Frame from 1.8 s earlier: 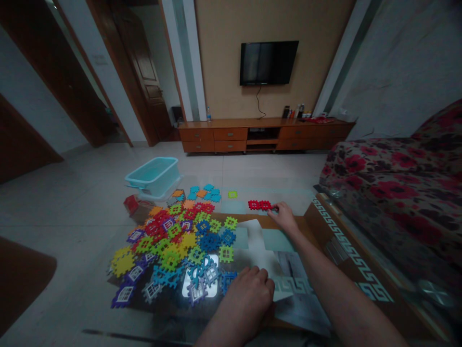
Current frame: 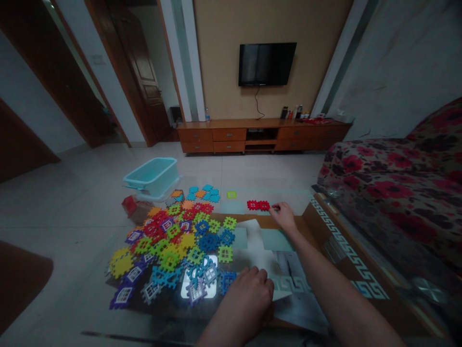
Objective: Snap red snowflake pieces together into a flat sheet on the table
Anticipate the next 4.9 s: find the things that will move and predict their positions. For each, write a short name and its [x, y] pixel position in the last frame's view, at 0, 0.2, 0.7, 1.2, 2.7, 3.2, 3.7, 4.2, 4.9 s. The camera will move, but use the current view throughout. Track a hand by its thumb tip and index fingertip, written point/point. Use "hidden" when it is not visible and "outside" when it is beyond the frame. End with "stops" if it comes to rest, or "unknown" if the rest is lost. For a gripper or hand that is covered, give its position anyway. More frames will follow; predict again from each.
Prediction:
red snowflake piece: hidden hidden hidden hidden hidden [182, 231] [248, 278] [252, 271] [254, 285]
left hand: [272, 306]/[270, 296] [267, 302]/[265, 292] [246, 292]/[243, 278] [206, 249]/[206, 239] unknown
right hand: [272, 208]/[273, 209] [290, 204]/[284, 206] [290, 227]/[285, 230] [262, 278]/[256, 276] [263, 280]/[257, 278] [262, 281]/[256, 279] [259, 271]/[248, 267] [256, 280]/[259, 266] [252, 282]/[251, 278]

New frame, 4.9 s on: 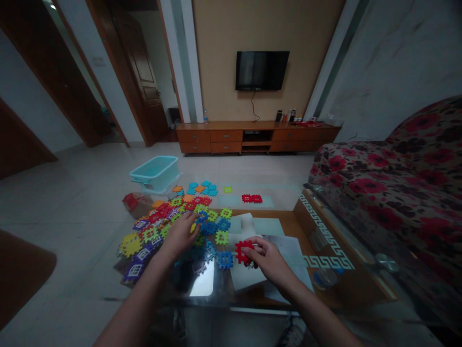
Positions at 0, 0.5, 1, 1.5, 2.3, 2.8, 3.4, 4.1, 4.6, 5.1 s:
red snowflake piece: [245, 252] [246, 251] [246, 249] [247, 250] [253, 242] [258, 233] [257, 233] [253, 236] [252, 245] [249, 250]
red snowflake piece: hidden hidden hidden [161, 218] [218, 230] [235, 240] [233, 238] [238, 239] [248, 249] [246, 251]
left hand: [200, 223]/[202, 218] [164, 223]/[157, 222] [165, 222]/[161, 224] [166, 224]/[167, 225] [222, 231]/[214, 222] [235, 236]/[235, 228] [240, 237]/[234, 235] [231, 233]/[235, 232] [242, 243]/[245, 238] [246, 252]/[247, 240]
right hand: [243, 248]/[243, 248] [244, 246]/[244, 247] [245, 246]/[244, 247] [244, 247]/[245, 248] [248, 244]/[249, 241] [254, 237]/[254, 235] [257, 233]/[255, 233] [257, 233]/[257, 230] [254, 236]/[252, 235] [250, 244]/[244, 236]

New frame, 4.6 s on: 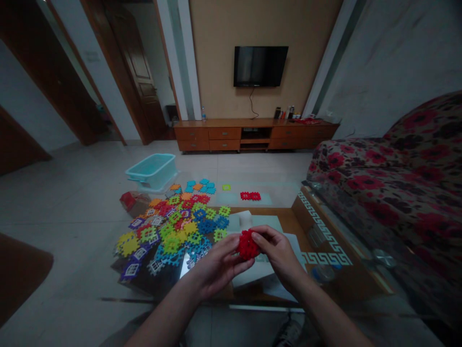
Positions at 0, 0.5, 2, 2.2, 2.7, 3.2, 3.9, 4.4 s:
red snowflake piece: [250, 243] [246, 248] [245, 251] [246, 252] [248, 245] stops
left hand: [239, 241]/[243, 236] [244, 250]/[244, 238] [246, 253]/[241, 239] [246, 255]/[240, 240] [248, 256]/[241, 242] [245, 254]/[244, 244] [235, 256]/[242, 245] [236, 255]/[240, 249]
right hand: [252, 234]/[250, 233] [248, 242]/[242, 234] [245, 266]/[241, 239] [249, 264]/[240, 241] [251, 256]/[246, 236] stops

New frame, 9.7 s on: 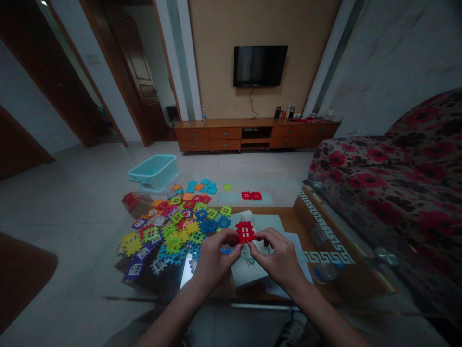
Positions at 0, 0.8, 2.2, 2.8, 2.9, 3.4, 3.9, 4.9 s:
red snowflake piece: [245, 232] [245, 234] [246, 233] [268, 203] [271, 200] [271, 195] stops
red snowflake piece: [245, 232] [245, 234] [246, 233] [268, 204] [271, 201] [271, 196] stops
left hand: [240, 247]/[240, 240] [240, 247]/[242, 241] [240, 246]/[242, 241] [260, 280]/[262, 269] [267, 287]/[267, 277] [273, 282]/[273, 274] stops
right hand: [254, 243]/[254, 241] [253, 244]/[250, 241] [253, 244]/[253, 245] [272, 211]/[273, 212] [274, 207]/[276, 209] [273, 200]/[276, 202] [271, 199]/[273, 200] [271, 198]/[272, 198]

